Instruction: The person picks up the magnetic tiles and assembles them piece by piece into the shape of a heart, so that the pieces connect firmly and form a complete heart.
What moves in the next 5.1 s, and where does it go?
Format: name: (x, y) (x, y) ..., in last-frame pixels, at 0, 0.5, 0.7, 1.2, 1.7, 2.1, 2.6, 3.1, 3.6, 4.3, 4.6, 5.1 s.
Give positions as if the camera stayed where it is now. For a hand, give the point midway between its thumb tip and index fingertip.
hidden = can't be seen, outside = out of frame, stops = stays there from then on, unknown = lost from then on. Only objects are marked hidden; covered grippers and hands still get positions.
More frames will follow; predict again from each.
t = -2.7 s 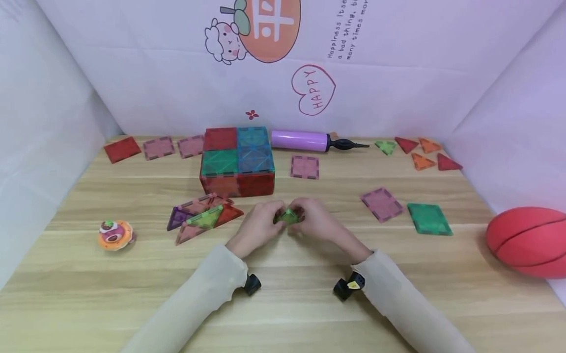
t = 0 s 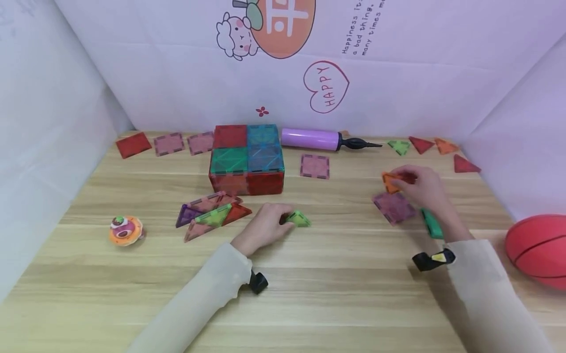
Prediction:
orange triangle tile: (392, 182) (324, 212) (313, 216) (312, 216) (316, 218) stops
light green triangle tile: (399, 147) (399, 147) (399, 147) (399, 147) (399, 147) (399, 147) (393, 157) (398, 162) (402, 165) (362, 195) (340, 219) (333, 224)
left hand: (299, 224) (301, 224) (300, 224) (308, 218) (311, 218) stops
right hand: (396, 177) (328, 208) (316, 214) (316, 216) (349, 174) (395, 150) (403, 163) (405, 165) (407, 168) (373, 198) (354, 221) (347, 228)

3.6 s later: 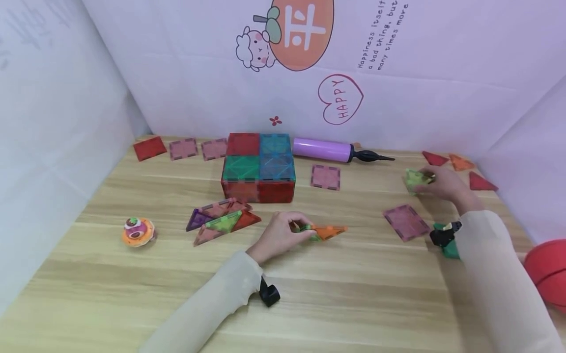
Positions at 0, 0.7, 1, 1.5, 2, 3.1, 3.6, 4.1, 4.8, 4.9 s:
light green triangle tile: (309, 231) (309, 232) (309, 232) (308, 233) (301, 233) (237, 249) (214, 250) stops
orange triangle tile: (327, 232) (328, 231) (326, 231) (326, 233) (320, 234) (259, 241) (235, 242) stops
light green triangle tile: (416, 179) (374, 208) (351, 231) (344, 236) (343, 239) (281, 238) (257, 237) stops
red triangle tile: (480, 182) (480, 182) (480, 182) (480, 182) (480, 182) hidden hidden (472, 185) (420, 190) (399, 198)
left hand: (321, 231) (321, 230) (321, 230) (322, 231) (314, 235) (250, 248) (225, 247) stops
right hand: (420, 182) (385, 212) (364, 233) (357, 240) (364, 236) unknown

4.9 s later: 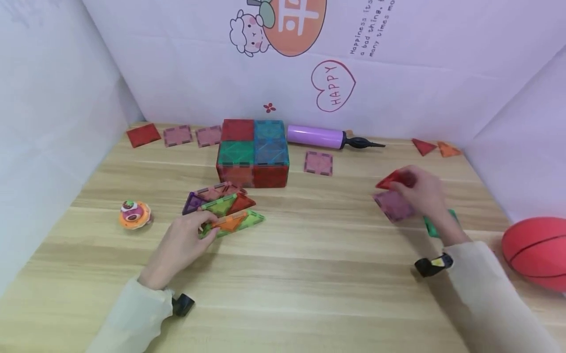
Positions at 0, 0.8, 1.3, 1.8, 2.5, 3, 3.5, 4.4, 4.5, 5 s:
red triangle tile: (389, 181) (323, 220) (314, 225) (314, 220) (315, 219) (315, 219) (316, 219) stops
red triangle tile: (424, 147) (424, 147) (424, 147) (424, 147) (424, 147) (420, 150) (416, 153) (406, 162) (398, 165) (354, 195)
left hand: (224, 227) (222, 217) (299, 223) (316, 225) (316, 228) stops
right hand: (399, 180) (330, 220) (318, 226) (316, 226) (388, 152) unknown

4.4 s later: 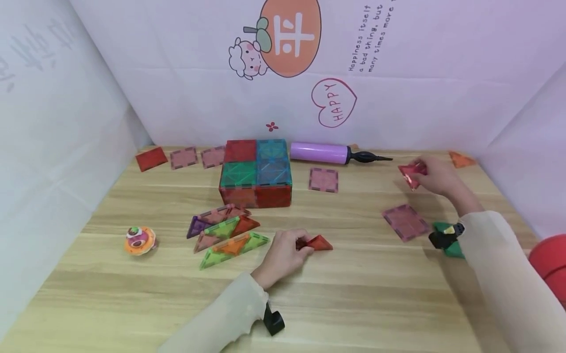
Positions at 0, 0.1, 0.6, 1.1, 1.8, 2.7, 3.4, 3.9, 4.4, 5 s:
red triangle tile: (412, 175) (404, 178) (357, 213) (335, 241) stops
orange triangle tile: (461, 160) (461, 160) (461, 160) (461, 160) (461, 160) (461, 160) (450, 168) (447, 176) (446, 175) (424, 186)
left hand: (320, 249) (320, 248) (320, 249) (320, 248) (332, 243) stops
right hand: (415, 173) (408, 175) (364, 211) (343, 239) (342, 240) (451, 163) (449, 186) (457, 182) (451, 179) (431, 181)

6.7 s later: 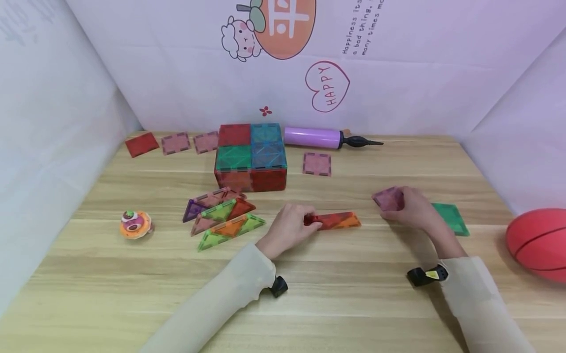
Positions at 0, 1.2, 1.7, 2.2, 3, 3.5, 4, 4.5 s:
red triangle tile: (316, 222) (313, 222) (313, 222) (314, 218) (310, 216) (308, 216) stops
pink square tile: (389, 201) (387, 207) (368, 226) (364, 231) (362, 235) (358, 235) stops
left hand: (326, 224) (325, 226) (325, 224) (325, 218) (322, 216) (317, 213) (259, 211) (241, 227)
right hand: (395, 203) (392, 207) (373, 226) (368, 229) (362, 233) stops

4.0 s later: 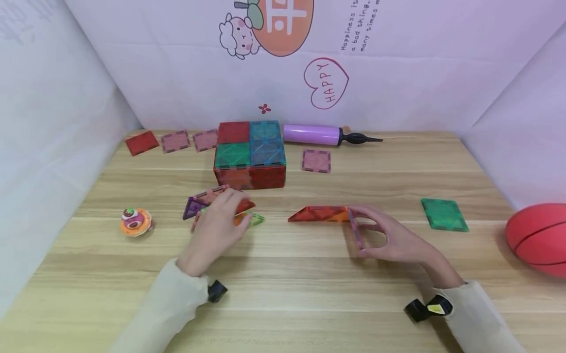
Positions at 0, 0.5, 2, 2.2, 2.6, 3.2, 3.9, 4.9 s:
orange triangle tile: (239, 220) (232, 224) (329, 247) stops
light green triangle tile: (255, 220) (252, 219) (347, 251) stops
left hand: (258, 208) (240, 224) (333, 244) (301, 224) (226, 199) (143, 155) (179, 131) (210, 144)

